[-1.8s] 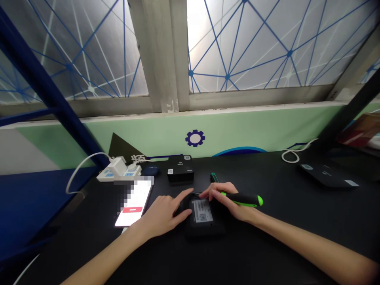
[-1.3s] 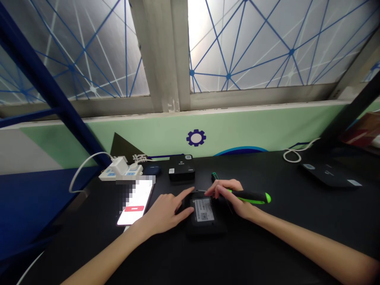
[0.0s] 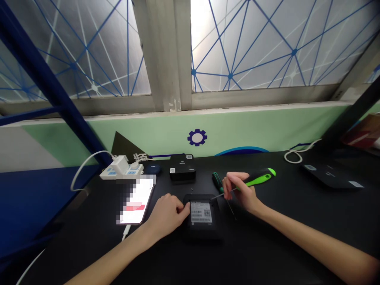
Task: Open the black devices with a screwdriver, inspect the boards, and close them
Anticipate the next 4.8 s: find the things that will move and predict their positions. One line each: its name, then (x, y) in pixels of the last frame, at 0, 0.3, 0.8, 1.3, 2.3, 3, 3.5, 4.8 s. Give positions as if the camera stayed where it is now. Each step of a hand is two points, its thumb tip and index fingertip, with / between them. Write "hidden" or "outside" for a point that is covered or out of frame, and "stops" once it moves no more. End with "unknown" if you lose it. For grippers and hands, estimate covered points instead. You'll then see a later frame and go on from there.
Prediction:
lime green and black screwdriver: (249, 181) (251, 180) (237, 170) (216, 173) (216, 176) stops
black device cover with white label: (201, 214) (202, 205) stops
black device case shell: (202, 219) (202, 211) stops
left hand: (191, 203)/(178, 225) (191, 199)/(178, 217) (193, 204)/(179, 211) (191, 209)/(178, 215) stops
right hand: (227, 175)/(232, 194) (225, 174)/(229, 193) (212, 169)/(223, 188) (199, 174)/(211, 191) (212, 190)/(210, 196) (210, 194)/(216, 194) stops

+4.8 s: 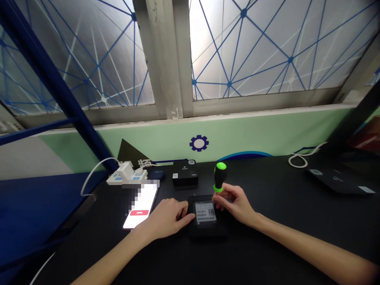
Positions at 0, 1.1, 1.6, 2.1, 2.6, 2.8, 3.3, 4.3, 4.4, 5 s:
lime green and black screwdriver: (219, 182) (217, 182) (218, 182) (217, 184) (217, 181) (225, 178) (250, 204) (243, 201) (248, 196) (240, 178)
black device cover with white label: (205, 213) (205, 213) (205, 213) (205, 213) (205, 213) (205, 213) (205, 213) (205, 213) (205, 213) (203, 220)
left hand: (194, 214)/(182, 220) (194, 214)/(181, 220) (194, 215)/(181, 220) (194, 215)/(181, 220) (194, 215)/(182, 220) (194, 214)/(181, 220) (199, 221)/(190, 201) (199, 221)/(195, 194) (200, 222)/(193, 198) (194, 211)/(189, 207)
right hand: (213, 200)/(216, 201) (214, 197)/(214, 200) (212, 199)/(217, 199) (212, 201)/(217, 198) (217, 195)/(213, 198) (220, 191)/(216, 194) (226, 189)/(222, 196) (219, 191)/(220, 197) (224, 184)/(224, 192) (231, 165)/(227, 170)

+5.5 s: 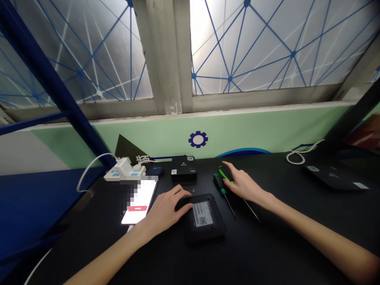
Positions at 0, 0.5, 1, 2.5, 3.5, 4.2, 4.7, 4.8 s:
lime green and black screwdriver: (232, 182) (230, 188) (229, 191) stops
small dark green screwdriver: (221, 189) (221, 189) (214, 191) (220, 169) (227, 171) (215, 169) (211, 168) (211, 168)
left hand: (192, 203)/(192, 198) (194, 212)/(195, 196) (194, 212)/(195, 197) (197, 235)/(196, 194) (198, 246)/(197, 194) stops
right hand: (225, 178)/(223, 162) (223, 182)/(222, 168) (215, 189)/(222, 192) (222, 169)/(222, 175) (219, 172)/(221, 171) (209, 176)/(212, 173) (207, 172)/(206, 175) (207, 172)/(206, 175)

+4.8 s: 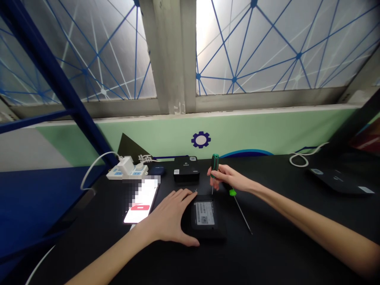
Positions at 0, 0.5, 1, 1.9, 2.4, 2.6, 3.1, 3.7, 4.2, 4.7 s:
small dark green screwdriver: (214, 169) (215, 168) (216, 168) (213, 169) (224, 177) (221, 185) (221, 191) (217, 181) stops
black device cover with white label: (205, 214) (205, 213) (204, 213) (205, 214) (206, 214) (206, 214) (206, 213) (206, 212) (207, 212) (208, 207)
left hand: (199, 248)/(199, 193) (195, 243)/(199, 190) (194, 245)/(201, 191) (197, 248)/(199, 193) (200, 249)/(200, 193) (198, 246)/(197, 193) (200, 246)/(197, 193) (197, 243)/(194, 195) (193, 245)/(195, 197) (195, 237)/(194, 191)
right hand: (211, 172)/(209, 176) (210, 166)/(211, 171) (211, 164)/(212, 170) (208, 171)/(210, 177) (216, 177)/(235, 184) (217, 185)/(231, 192) (217, 188)/(230, 197) (218, 243)/(205, 202) (222, 239)/(208, 203) (224, 231)/(215, 200)

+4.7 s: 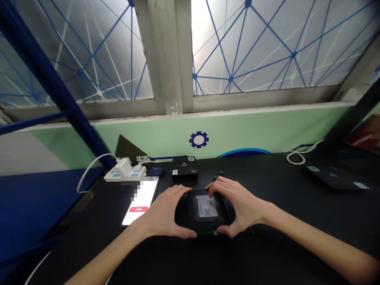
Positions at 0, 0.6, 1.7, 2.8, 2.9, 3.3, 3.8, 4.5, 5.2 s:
black device cover with white label: (207, 207) (206, 208) (190, 170) (188, 167) stops
green circuit board: hidden hidden (207, 217) (207, 217) (207, 217) (207, 217) (204, 216) (204, 217) (207, 204)
left hand: (194, 237)/(192, 191) (194, 236)/(193, 190) (190, 207)/(180, 221) (188, 207)/(177, 219) (188, 207)/(176, 219) (188, 207)/(174, 219) (186, 206)/(174, 217) (180, 205)/(174, 217) (181, 205)/(175, 219)
right hand: (223, 231)/(213, 200) (220, 235)/(211, 202) (197, 183)/(195, 165) (195, 179)/(190, 162) (198, 175)/(194, 164) (214, 191)/(212, 194) (217, 207)/(214, 211) (220, 210)/(215, 212) (217, 201)/(233, 198)

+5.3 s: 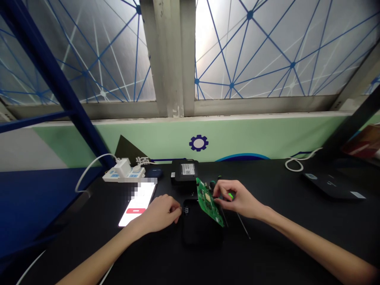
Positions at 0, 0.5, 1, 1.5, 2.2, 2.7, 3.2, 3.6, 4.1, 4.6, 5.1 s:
green circuit board: (209, 203) (221, 188) (219, 194) (209, 208) (217, 199) (205, 213) (200, 218) stops
left hand: (180, 209)/(175, 224) (182, 217)/(178, 229) (178, 217)/(177, 228) (179, 216)/(177, 227) (178, 217)/(177, 227) (180, 213)/(177, 228) (178, 214)/(177, 228) (180, 214)/(176, 227) stops
right hand: (217, 201)/(234, 200) (223, 189)/(243, 194) (221, 194)/(241, 200) (214, 205)/(233, 210) (219, 198)/(239, 205) (213, 210)/(230, 214) (211, 213)/(226, 217) (211, 213)/(225, 218) (211, 213)/(223, 216) stops

